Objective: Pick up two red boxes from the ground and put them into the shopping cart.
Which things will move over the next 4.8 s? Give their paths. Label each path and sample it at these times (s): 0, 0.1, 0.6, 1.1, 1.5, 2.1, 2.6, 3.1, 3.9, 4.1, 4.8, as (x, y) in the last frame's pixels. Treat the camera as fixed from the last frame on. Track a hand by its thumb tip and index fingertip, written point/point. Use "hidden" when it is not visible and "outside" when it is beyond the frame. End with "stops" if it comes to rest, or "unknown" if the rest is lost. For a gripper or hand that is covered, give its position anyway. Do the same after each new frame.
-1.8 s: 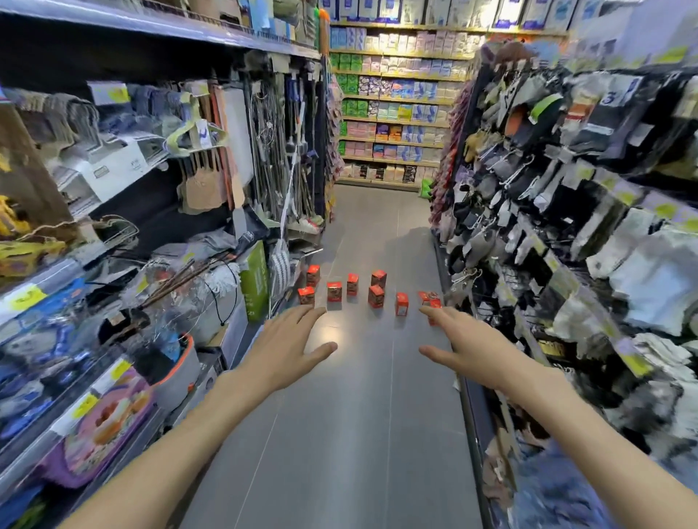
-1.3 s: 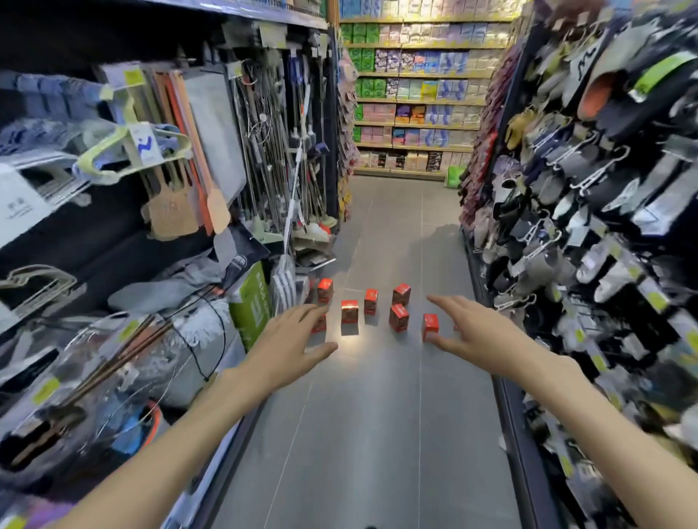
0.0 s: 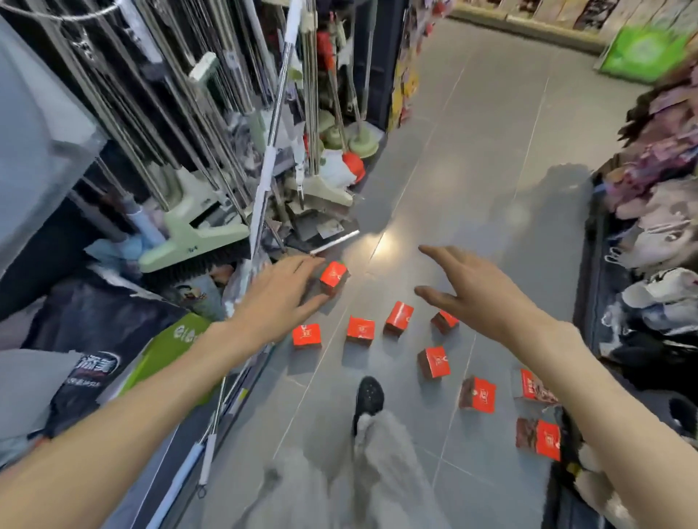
red box: (306, 335) (306, 335) (306, 335) (311, 336) (317, 335) (322, 297) (291, 154) (106, 154) hidden hidden hidden
red box: (360, 330) (360, 330) (360, 330) (360, 330) (358, 331) (368, 285) (367, 138) (211, 41) hidden hidden hidden
left hand: (327, 295)/(323, 258) (328, 279)/(325, 246) (318, 326)/(315, 302) (307, 345)/(308, 327) (317, 344)/(313, 323) (321, 308)/(315, 285) (294, 170)/(277, 122) (125, 140)/(5, 70) unknown
right hand: (418, 287)/(422, 245) (404, 266)/(406, 229) (361, 293)/(362, 276) (356, 324)/(358, 305) (357, 339)/(361, 311) (364, 292)/(368, 271) (364, 144)/(371, 98) (208, 31)/outside unknown

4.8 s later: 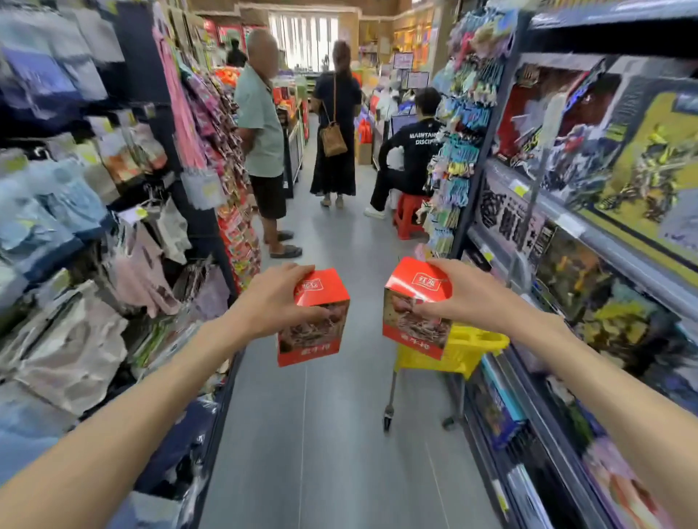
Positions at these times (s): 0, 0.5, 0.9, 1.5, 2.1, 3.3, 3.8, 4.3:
red box: (313, 316) (340, 209) (397, 196) (444, 238) (442, 303) (443, 312) stops
red box: (418, 305) (397, 207) (431, 191) (465, 229) (441, 292) (446, 320) stops
left hand: (335, 311)/(314, 267) (349, 200)/(347, 179) (398, 189)/(406, 176) (440, 225)/(457, 224) (433, 290)/(451, 290) (436, 298)/(454, 296) (436, 296)/(455, 293) (458, 247)/(481, 248)
right hand: (414, 310)/(423, 276) (390, 202)/(402, 188) (423, 185)/(442, 177) (455, 221)/(480, 221) (432, 280)/(451, 290) (438, 315)/(457, 315) (439, 311)/(464, 312) (455, 254)/(473, 270)

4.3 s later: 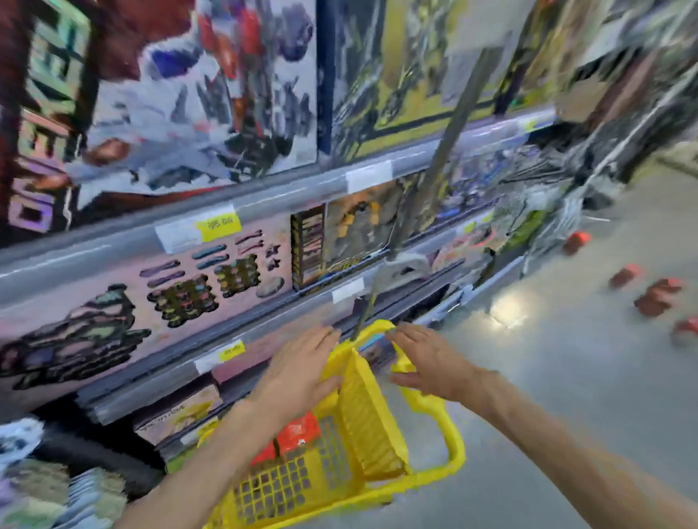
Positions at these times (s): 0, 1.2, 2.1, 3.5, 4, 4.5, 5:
red box: (576, 242) (576, 242) (576, 242) (576, 242) (575, 241) (594, 240) (594, 245)
left hand: (346, 380)/(339, 330) outside outside (640, 192)/(636, 187) (586, 241)/(576, 232) (599, 236)/(597, 230) (600, 240)/(599, 235)
right hand: (389, 377)/(392, 341) outside outside (691, 180)/(693, 180) (633, 228)/(633, 229) (643, 239)/(650, 241) (619, 263)/(634, 270)

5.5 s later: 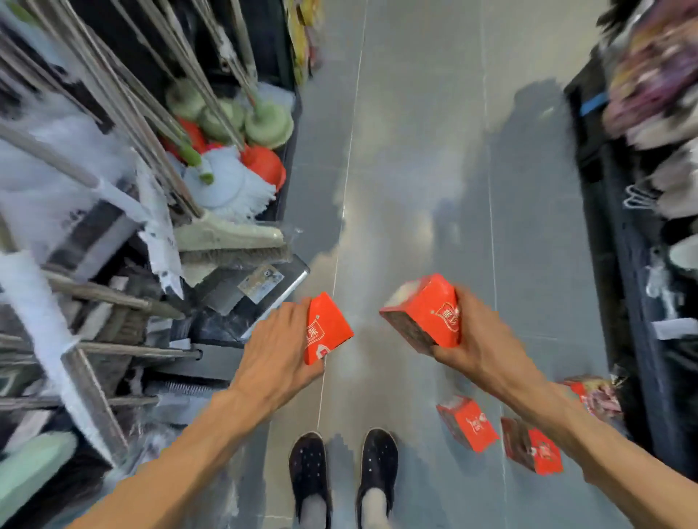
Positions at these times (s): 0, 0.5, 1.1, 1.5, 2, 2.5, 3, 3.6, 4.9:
red box: (325, 327) (94, 243) hidden hidden hidden hidden hidden hidden hidden

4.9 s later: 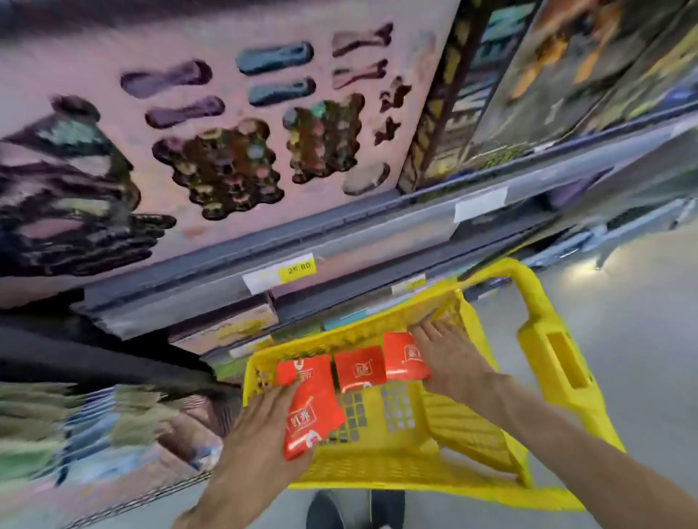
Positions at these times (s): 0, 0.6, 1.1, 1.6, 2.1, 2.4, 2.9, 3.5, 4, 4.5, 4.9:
red box: (312, 417) (318, 426) (325, 425) (324, 423) (316, 426) (323, 423) (323, 423) hidden hidden hidden hidden
red box: (406, 356) (403, 348) (397, 354) (393, 363) (392, 364) (399, 360) (399, 360) (399, 360) hidden hidden hidden
left hand: (314, 454)/(296, 381) (324, 447)/(302, 384) (330, 447)/(307, 387) (329, 443)/(310, 386) (302, 465)/(303, 407) (294, 455)/(304, 406) (334, 430)/(343, 381) outside unknown
right hand: (430, 393)/(416, 336) (437, 366)/(410, 330) (421, 374)/(401, 333) (416, 382)/(398, 346) (403, 388)/(394, 337) (401, 387)/(394, 335) (422, 388)/(426, 330) unknown

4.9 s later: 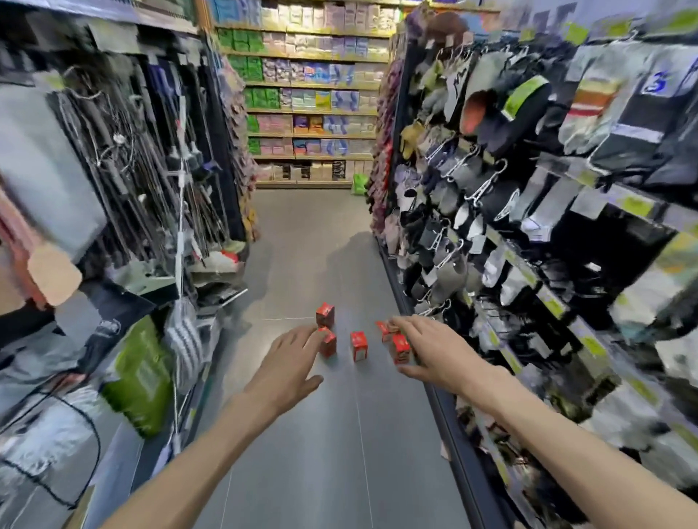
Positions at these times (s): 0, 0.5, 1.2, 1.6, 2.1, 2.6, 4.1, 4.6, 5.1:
red box: (327, 342) (327, 342) (327, 342) (327, 342) (322, 335) (312, 336) (220, 213) (255, 320) outside
red box: (359, 346) (359, 346) (359, 346) (359, 346) (359, 346) (356, 343) (235, 180) (227, 260) outside
left hand: (318, 382)/(326, 336) (311, 270)/(317, 246) (308, 284)/(318, 273) (319, 331)/(331, 321) (317, 333)/(321, 323) (311, 336)/(308, 325) (233, 201)/(200, 200) (270, 282)/(229, 314) outside
right hand: (399, 369)/(397, 316) (361, 256)/(359, 232) (344, 267)/(349, 260) (343, 306)/(347, 297) (348, 322)/(357, 316) (347, 341)/(361, 335) (241, 179)/(225, 168) (242, 249)/(204, 246) (352, 496)/outside

